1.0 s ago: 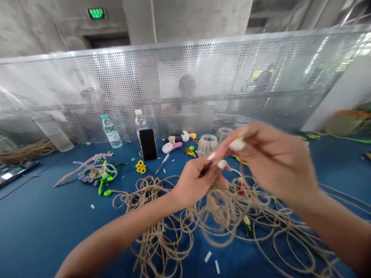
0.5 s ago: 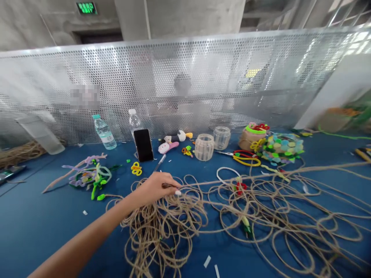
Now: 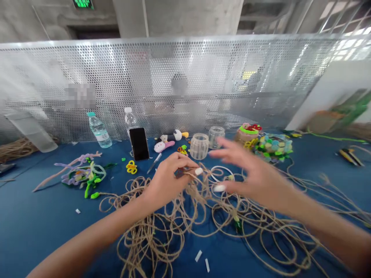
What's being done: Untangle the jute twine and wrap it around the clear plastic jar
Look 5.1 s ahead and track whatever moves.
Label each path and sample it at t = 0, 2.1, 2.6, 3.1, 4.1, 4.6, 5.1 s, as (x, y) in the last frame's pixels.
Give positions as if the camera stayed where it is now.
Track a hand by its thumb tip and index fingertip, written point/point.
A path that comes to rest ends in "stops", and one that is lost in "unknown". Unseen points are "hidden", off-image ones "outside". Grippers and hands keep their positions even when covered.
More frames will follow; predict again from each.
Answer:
tangled jute twine: (162, 224) (143, 223) (141, 221) (148, 228) (120, 237) (120, 236) (124, 231)
left hand: (193, 170)/(197, 170) (148, 154)/(151, 143) unknown
right hand: (228, 174)/(222, 146) (255, 131)/(249, 133) (208, 152)/(197, 147) (177, 194)/(173, 190) (173, 188)/(174, 190) (173, 189)/(170, 187) (169, 189)/(167, 192)

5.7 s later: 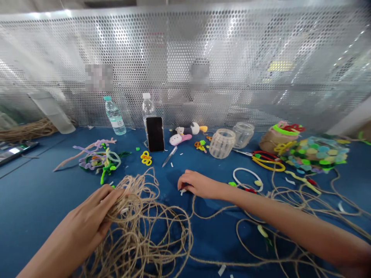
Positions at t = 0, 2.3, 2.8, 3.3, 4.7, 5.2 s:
tangled jute twine: (142, 229) (130, 195) (148, 192) (202, 197) (234, 213) (230, 213)
red pipe cleaner: (250, 191) (250, 191) (250, 191) (250, 191) (332, 190) (336, 184)
pale yellow pipe cleaner: (304, 182) (304, 182) (304, 182) (304, 182) (257, 147) (223, 165)
left hand: (108, 210)/(124, 192) (135, 165)/(136, 151) (149, 160)/(149, 150) (207, 195)/(213, 183) unknown
right hand: (186, 187)/(180, 191) outside unknown

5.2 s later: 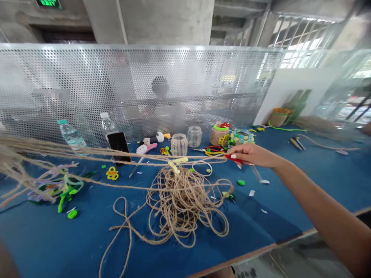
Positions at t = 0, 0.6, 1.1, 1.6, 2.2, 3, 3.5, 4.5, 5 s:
tangled jute twine: (179, 198) (183, 198) (183, 202) (181, 198) (172, 198) (179, 201) (175, 205) (172, 200) (170, 199)
red pipe cleaner: (234, 158) (226, 162) (199, 151) (163, 142) (120, 163) (63, 192) stops
pale yellow pipe cleaner: (177, 164) (185, 170) (185, 170) (185, 170) (185, 170) (182, 174) (169, 175) (163, 166) (148, 166)
right hand: (230, 157)/(226, 160) (224, 155)/(221, 155) (204, 164)/(204, 167) (199, 164)/(202, 175) (202, 156)/(201, 162) (208, 149)/(209, 159) (177, 176)/(174, 146) (168, 163)/(169, 167) (166, 165)/(168, 168)

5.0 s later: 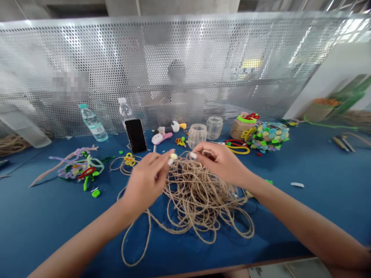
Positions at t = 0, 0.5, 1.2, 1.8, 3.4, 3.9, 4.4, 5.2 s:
tangled jute twine: (198, 195) (193, 205) (190, 197) (198, 197) (185, 197) (184, 204) (183, 199) (182, 202)
yellow looped pipe cleaner: (129, 160) (129, 160) (129, 160) (129, 160) (129, 160) (129, 160) (135, 157) (107, 160)
left hand: (165, 162)/(173, 152) (179, 190)/(167, 147) unknown
right hand: (193, 157)/(194, 161) (207, 102)/(196, 111) (198, 171)/(199, 170) (207, 159)/(205, 162) (207, 189)/(195, 162) (162, 179)/(155, 163) (125, 170)/(128, 157) (151, 150)/(147, 148)

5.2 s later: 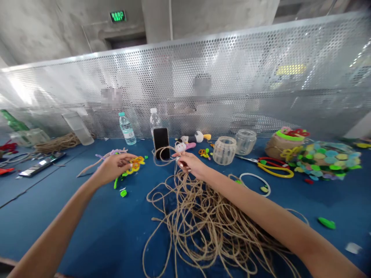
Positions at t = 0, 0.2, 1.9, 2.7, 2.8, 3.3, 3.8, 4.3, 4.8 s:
tangled jute twine: (206, 220) (207, 220) (212, 211) stops
clear plastic jar with tape strips: (224, 151) (224, 151) (245, 134) (290, 120) (294, 120) (310, 115) (297, 121) (301, 120) (299, 124)
yellow looped pipe cleaner: (137, 163) (117, 149) (129, 157) stops
orange pipe cleaner: (205, 154) (205, 154) (205, 154) (220, 146) (220, 147) (192, 145) (131, 156) (136, 157) (136, 157)
left hand: (133, 164)/(136, 159) (117, 154)/(115, 146) unknown
right hand: (178, 159)/(174, 156) (180, 160)/(174, 159) (252, 129)/(249, 124) (304, 115)/(304, 111) (308, 115)/(307, 111) (325, 110)/(326, 105) (315, 116)/(310, 110) (320, 116)/(313, 115) (315, 120)/(314, 121)

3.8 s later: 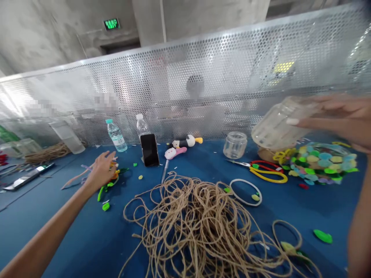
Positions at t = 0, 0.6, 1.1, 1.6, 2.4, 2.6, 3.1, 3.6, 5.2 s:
clear plastic jar with tape strips: (281, 125) (284, 124) (282, 129) (306, 129) (307, 135) (241, 148) (220, 157) stops
small green fabric leaf: (227, 190) (227, 190) (227, 190) (227, 190) (224, 180) (223, 177) (220, 170) (219, 180) hidden
green pipe cleaner leaf: (322, 236) (322, 236) (322, 236) (322, 236) (322, 236) (322, 236) (322, 236) (322, 236) (330, 240)
left hand: (120, 165)/(120, 155) (125, 168)/(127, 170) (179, 146)/(177, 141) unknown
right hand: (297, 120)/(294, 112) (300, 121)/(297, 118) (296, 125)/(297, 125) (318, 128)/(322, 127) (306, 136)/(315, 134) (240, 148)/(247, 148) (224, 163)/(222, 157) (219, 187)/(222, 197) (341, 242)/(335, 244)

